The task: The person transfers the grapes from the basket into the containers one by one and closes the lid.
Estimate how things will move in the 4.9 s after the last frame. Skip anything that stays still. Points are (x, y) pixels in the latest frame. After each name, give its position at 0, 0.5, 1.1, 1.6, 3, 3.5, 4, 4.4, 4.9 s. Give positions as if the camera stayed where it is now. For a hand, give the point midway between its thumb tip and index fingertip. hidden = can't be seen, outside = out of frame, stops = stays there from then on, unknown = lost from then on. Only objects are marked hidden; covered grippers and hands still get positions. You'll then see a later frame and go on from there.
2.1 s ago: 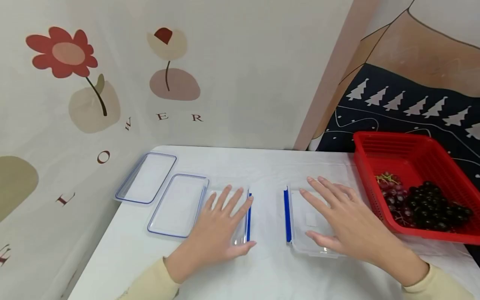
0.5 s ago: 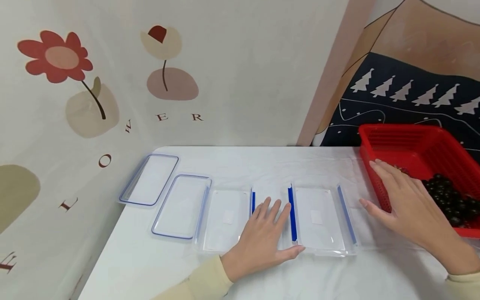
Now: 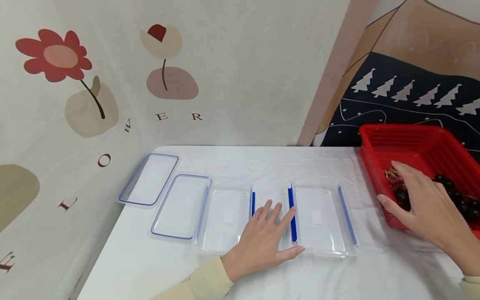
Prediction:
bunch of black grapes: (449, 186) (449, 186) (449, 186) (449, 186) hidden (433, 193) (434, 191) (434, 189) (441, 182)
right hand: (381, 182) (396, 181) (416, 179) (429, 182) unknown

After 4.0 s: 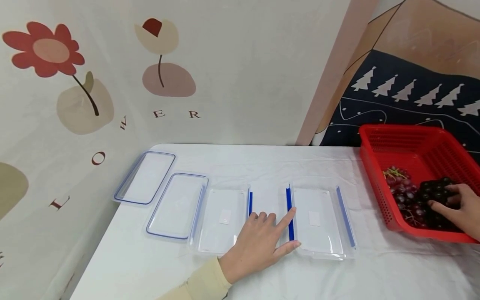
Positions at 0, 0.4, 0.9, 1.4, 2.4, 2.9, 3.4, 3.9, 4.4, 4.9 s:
bunch of black grapes: (437, 193) (437, 192) (444, 185) (432, 175) (382, 174) (348, 182) (324, 194) (311, 205) (307, 215) (308, 219)
right hand: (440, 195) (443, 194) (451, 186) (444, 180) (393, 186) (357, 192) (331, 203) (314, 217) (303, 229) (305, 224)

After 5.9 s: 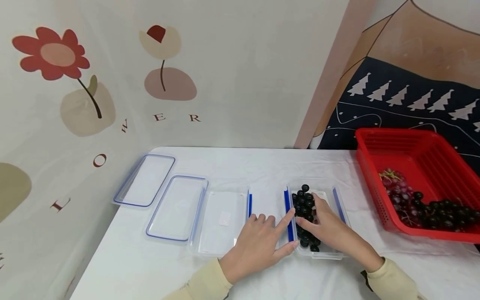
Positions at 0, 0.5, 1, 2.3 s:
right hand: (299, 205) (300, 212) (301, 211) (357, 183)

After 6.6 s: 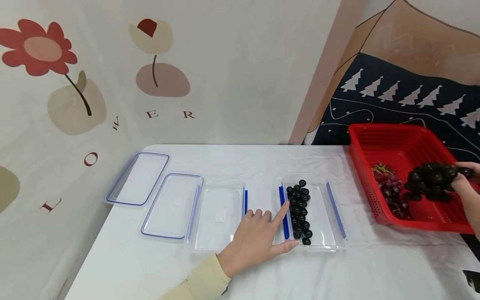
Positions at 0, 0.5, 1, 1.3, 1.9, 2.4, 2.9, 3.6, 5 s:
bunch of black grapes: (413, 190) (391, 181) (355, 196) (340, 209) (330, 221) (324, 210) (320, 203) stops

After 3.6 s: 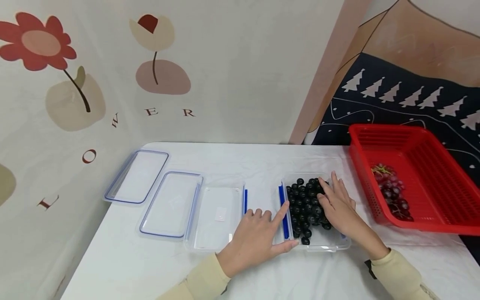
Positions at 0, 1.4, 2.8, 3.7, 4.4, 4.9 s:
right hand: (313, 187) (313, 210) (311, 213) (312, 201) (302, 202) (301, 201)

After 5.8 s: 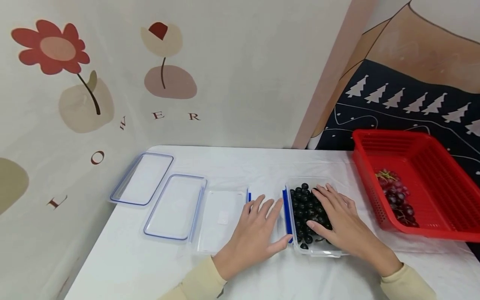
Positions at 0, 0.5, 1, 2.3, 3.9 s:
left hand: (281, 219) (273, 219) (266, 217) (240, 220) (211, 227)
right hand: (304, 207) (305, 206) (323, 197) (388, 177) unknown

